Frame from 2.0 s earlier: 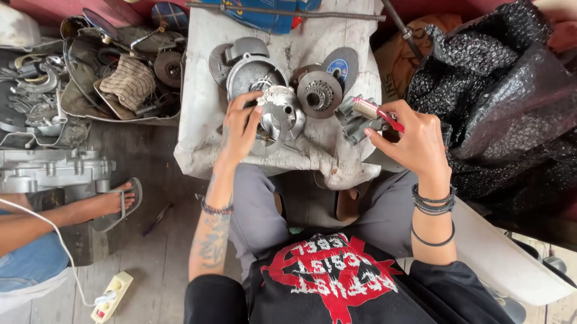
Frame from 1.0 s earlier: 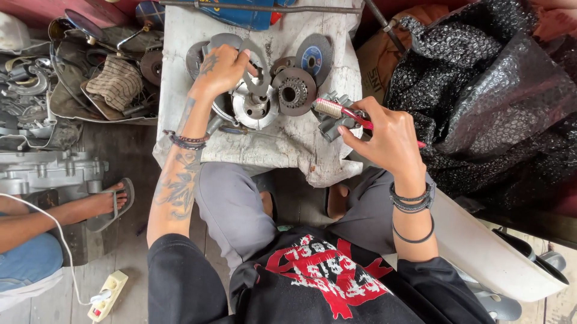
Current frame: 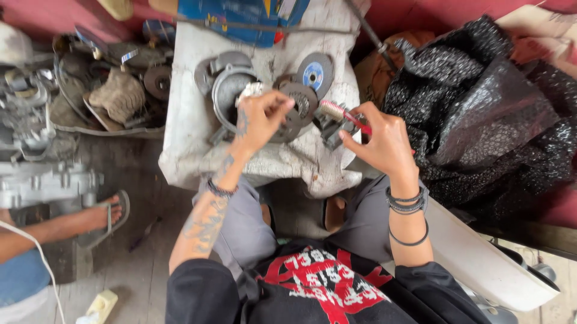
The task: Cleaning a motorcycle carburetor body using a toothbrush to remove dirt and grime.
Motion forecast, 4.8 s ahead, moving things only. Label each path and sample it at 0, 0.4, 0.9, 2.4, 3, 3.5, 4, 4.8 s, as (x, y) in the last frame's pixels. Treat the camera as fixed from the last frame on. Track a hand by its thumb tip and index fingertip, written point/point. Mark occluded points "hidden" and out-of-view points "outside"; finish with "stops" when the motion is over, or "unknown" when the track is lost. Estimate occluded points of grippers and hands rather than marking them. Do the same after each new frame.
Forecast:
gray metal carburetor body: (335, 127) (333, 128) (324, 138) (331, 162) (333, 161) (339, 163) stops
pink-red toothbrush: (362, 126) (360, 129) (356, 156) (378, 175) (357, 180) (358, 203) (342, 212) (350, 188)
dark segmented clutch ring: (281, 121) (279, 125) (278, 104) stops
left hand: (292, 103)/(292, 106) (304, 116)/(310, 104) (325, 171)/(321, 107) (341, 195)/(314, 141) (340, 192)/(321, 148) (331, 182)/(335, 156) (331, 193)/(333, 155) (329, 190)/(329, 148)
right hand: (340, 134)/(355, 117) (340, 136)/(350, 118) (342, 159)/(346, 139) (377, 188)/(377, 167) (355, 194)/(362, 169) (356, 210)/(375, 193) (338, 222)/(344, 209) (348, 196)/(352, 182)

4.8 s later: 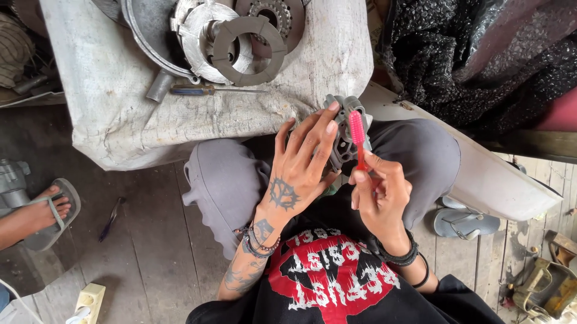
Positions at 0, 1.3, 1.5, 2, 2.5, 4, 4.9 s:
pink-red toothbrush: (362, 160) (410, 114) (428, 96) (408, 108) (440, 72) (445, 84) (415, 87)
left hand: (333, 161)/(337, 118) (338, 177)/(325, 114) (338, 178)/(322, 113) (330, 176)/(324, 114) stops
right hand: (361, 171)/(364, 152) (355, 155)/(394, 135) (358, 123)/(405, 111) (347, 150)/(386, 131) (356, 100)/(413, 85) (368, 118)/(413, 101) (373, 130)/(397, 105)

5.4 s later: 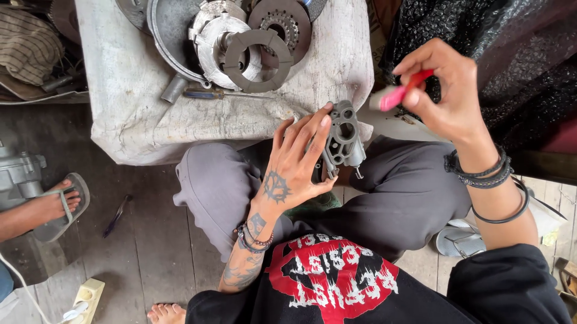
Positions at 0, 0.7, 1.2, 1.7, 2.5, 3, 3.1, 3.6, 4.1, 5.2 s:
gray metal carburetor body: (341, 140) (331, 138) (328, 139) (322, 143) (327, 140) (329, 138) (329, 139) (334, 136) (334, 139) (324, 158)
pink-red toothbrush: (415, 82) (389, 107) (398, 83) (361, 81) (398, 77) (421, 81) (440, 75) (404, 97) (398, 101) (373, 130)
left hand: (332, 175)/(328, 117) (307, 178)/(296, 115) (314, 178)/(301, 123) (322, 177)/(300, 122) (315, 178)/(305, 122) (315, 177)/(303, 122) (315, 176)/(303, 122) (315, 175)/(303, 121) (353, 163)/(330, 126) (346, 160)/(308, 135)
right hand: (399, 90)/(401, 71) (357, 137)/(357, 106) (342, 110)/(363, 85) (300, 128)/(320, 87) (325, 117)/(372, 99) (370, 106)/(405, 94) (378, 90)/(423, 83) (381, 117)/(372, 91) (374, 127)/(367, 101) (358, 156)/(350, 133)

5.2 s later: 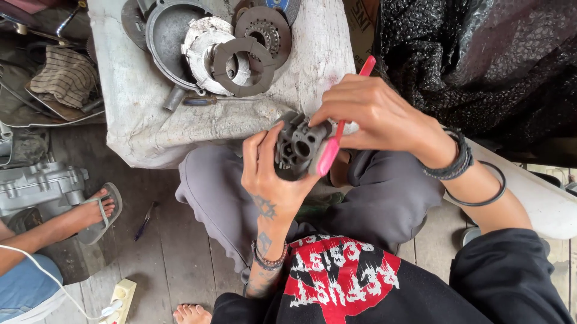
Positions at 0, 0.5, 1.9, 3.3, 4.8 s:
gray metal carburetor body: (301, 146) (316, 133) (311, 136) (322, 143) (320, 139)
pink-red toothbrush: (344, 117) (383, 88) (360, 120) (372, 68) (384, 130)
left hand: (324, 148)/(282, 125) (324, 147)/(312, 132) (323, 150)/(291, 134) (319, 157)/(301, 142) (320, 155)/(300, 142)
right hand: (334, 143)/(322, 121) (370, 105)/(367, 91) (325, 149)/(348, 132) (328, 93)/(359, 83) (345, 150)/(370, 140)

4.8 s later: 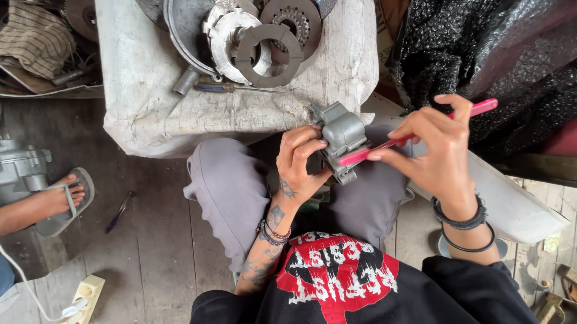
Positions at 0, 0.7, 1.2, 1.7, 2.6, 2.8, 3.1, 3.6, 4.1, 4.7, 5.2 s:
gray metal carburetor body: (341, 140) (339, 141) (341, 142) (341, 141) (348, 129) (352, 121) (355, 120) (347, 123) (333, 121) (318, 117) (320, 118)
pink-red toothbrush: (413, 136) (432, 129) (428, 110) (462, 117) (428, 160) (418, 163) (418, 163) (436, 130) (460, 102) (394, 140) (428, 115)
left hand: (336, 155)/(323, 141) (337, 154)/(320, 141) (338, 156)/(322, 142) (340, 154)/(324, 140) (368, 153)/(315, 112) (366, 137)/(316, 98) (369, 136)/(322, 99) (370, 144)/(317, 101) (357, 147)/(302, 93) (341, 152)/(288, 88) (346, 142)/(296, 89)
right hand: (368, 153)/(396, 145) (392, 151)/(417, 136) (391, 134)/(416, 121) (436, 123)/(453, 114) (414, 151)/(423, 157) (405, 151)/(412, 159) (402, 151)/(412, 160) (423, 128)/(422, 131) (437, 107)/(442, 105) (377, 142)/(372, 141) (397, 115)/(402, 112)

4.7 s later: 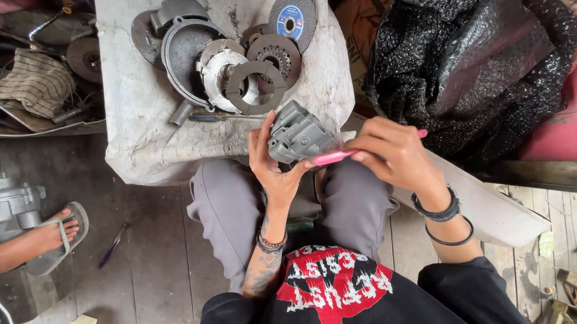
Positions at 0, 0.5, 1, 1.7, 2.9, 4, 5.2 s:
gray metal carburetor body: (299, 135) (301, 136) (301, 142) (294, 151) (278, 147) (287, 187) (272, 172)
pink-red toothbrush: (365, 149) (392, 126) (408, 123) (405, 123) (343, 171) (355, 201) (355, 164)
left hand: (321, 163)/(272, 113) (325, 154)/(279, 113) (321, 161)/(276, 122) (299, 146)/(254, 140) (240, 157)/(283, 114) (266, 229)/(285, 150) (238, 212)/(276, 136)
right hand: (351, 152)/(348, 152) (367, 128)/(371, 125) (392, 123)/(388, 125) (402, 135)/(392, 116) (352, 184)/(350, 177) (365, 198)/(341, 200) (362, 164)/(356, 164)

